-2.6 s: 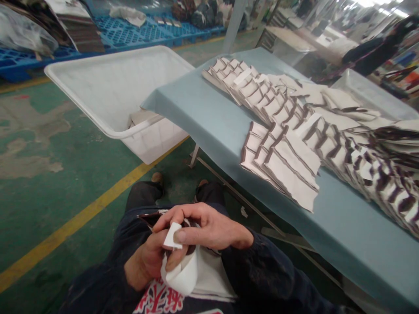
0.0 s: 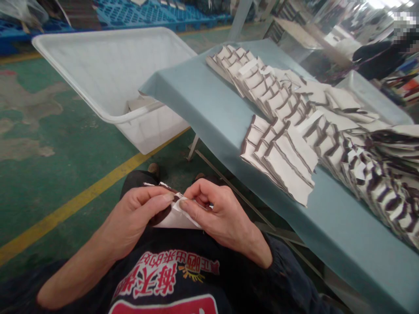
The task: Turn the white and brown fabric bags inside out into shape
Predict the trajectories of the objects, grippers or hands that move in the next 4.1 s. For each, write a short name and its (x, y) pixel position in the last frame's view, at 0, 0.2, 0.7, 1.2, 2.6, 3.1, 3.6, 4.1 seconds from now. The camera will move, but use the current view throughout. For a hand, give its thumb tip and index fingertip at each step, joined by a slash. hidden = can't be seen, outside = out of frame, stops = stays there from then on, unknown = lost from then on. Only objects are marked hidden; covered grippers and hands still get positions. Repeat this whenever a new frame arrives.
white and brown fabric bag: (175, 215) (175, 215) (175, 211) (176, 212) (181, 223) (171, 221) (172, 214) (180, 215)
left hand: (177, 200)/(174, 212) (177, 200)/(172, 212) (175, 198)/(176, 208) (171, 205)/(173, 209) (172, 204)/(179, 212) (167, 205)/(176, 219) (163, 197)/(171, 208) (163, 201)/(167, 216)
right hand: (173, 204)/(182, 208) (174, 203)/(183, 209) (170, 202)/(185, 204) (164, 201)/(182, 205) (180, 199)/(187, 206) (168, 212)/(183, 203) (174, 200)/(188, 204) (161, 202)/(188, 206)

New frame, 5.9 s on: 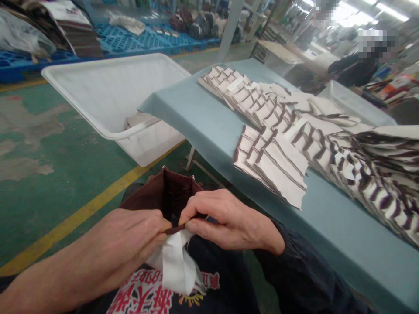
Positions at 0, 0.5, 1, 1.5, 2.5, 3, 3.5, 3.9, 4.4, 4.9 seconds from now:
white and brown fabric bag: (169, 234) (167, 238) (168, 242) (165, 242) (173, 224) (167, 240) (182, 214) (194, 225) (198, 243) (199, 246)
right hand: (177, 229)/(181, 234) (160, 239)/(177, 242) (169, 234)/(174, 238) (172, 233)/(174, 232) outside/(180, 262) (171, 226)/(188, 204) (184, 220)/(208, 195) (176, 232)/(199, 202) (186, 235)/(199, 208) (182, 226)/(199, 206)

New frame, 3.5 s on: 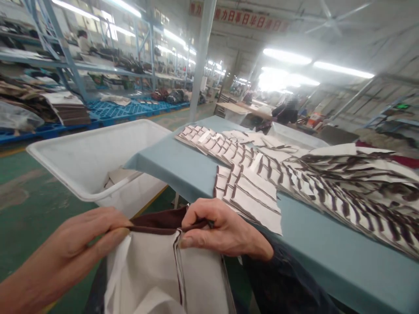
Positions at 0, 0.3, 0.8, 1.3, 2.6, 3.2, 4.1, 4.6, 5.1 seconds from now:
white and brown fabric bag: (167, 266) (178, 275) (182, 294) (184, 299) (156, 308) outside (157, 311) (157, 312) outside
left hand: (127, 225)/(134, 234) (161, 239)/(169, 242) (166, 249)/(179, 258) (167, 245)/(172, 262) (155, 262)/(153, 290) (156, 267)/(145, 291) (153, 265)/(149, 286) (160, 262)/(152, 283) (156, 268)/(148, 288)
right hand: (165, 265)/(187, 242) (160, 281)/(181, 251) (170, 284)/(182, 257) (167, 278)/(183, 256) (160, 278)/(177, 271) (149, 290)/(168, 278) (162, 264)/(164, 265) (171, 252)/(174, 265) (173, 253)/(169, 262)

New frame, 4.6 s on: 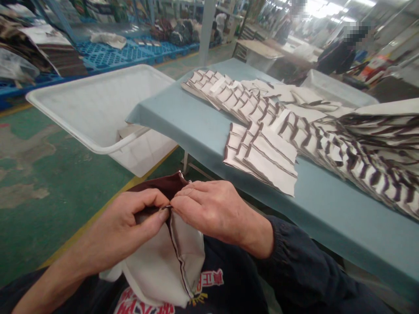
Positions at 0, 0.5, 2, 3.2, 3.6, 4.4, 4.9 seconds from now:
white and brown fabric bag: (164, 246) (164, 248) (158, 249) (168, 244) (166, 244) (158, 249) (157, 258)
left hand: (164, 209)/(158, 225) (161, 213)/(154, 227) (144, 204)/(142, 220) unknown
right hand: (174, 201)/(178, 212) (177, 203)/(174, 209) (161, 210)/(167, 212) (180, 210)/(175, 215) (177, 211)/(174, 218) (164, 220)/(175, 229) (164, 221)/(174, 233)

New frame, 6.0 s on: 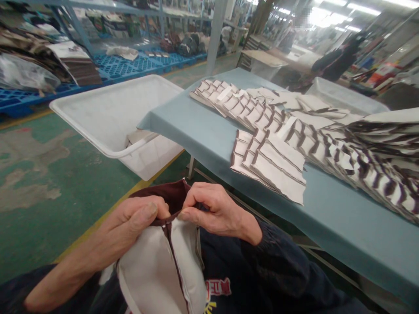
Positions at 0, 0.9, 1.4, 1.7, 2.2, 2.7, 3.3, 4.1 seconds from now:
white and brown fabric bag: (162, 255) (184, 241) (191, 244) (189, 247) (187, 243) (187, 243) stops
left hand: (160, 202)/(151, 233) (154, 190)/(145, 210) (184, 206)/(188, 216) (178, 204)/(183, 216) (175, 199)/(176, 218) (178, 200)/(180, 219) (175, 208)/(172, 222) (181, 206)/(181, 218)
right hand: (170, 218)/(186, 219) (185, 222)/(209, 207) (179, 221)/(197, 219) (185, 211)/(198, 214) (188, 206)/(187, 205) (183, 215)/(195, 211) (186, 214)/(194, 212) (183, 208)/(184, 208)

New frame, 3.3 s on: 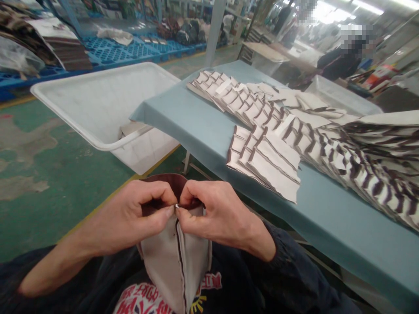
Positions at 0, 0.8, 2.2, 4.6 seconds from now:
left hand: (166, 207)/(163, 222) (172, 205)/(172, 217) (171, 211)/(161, 225) (162, 206)/(161, 222)
right hand: (179, 212)/(187, 210) (175, 206)/(177, 206) (185, 203)/(185, 209) (180, 210)/(179, 215)

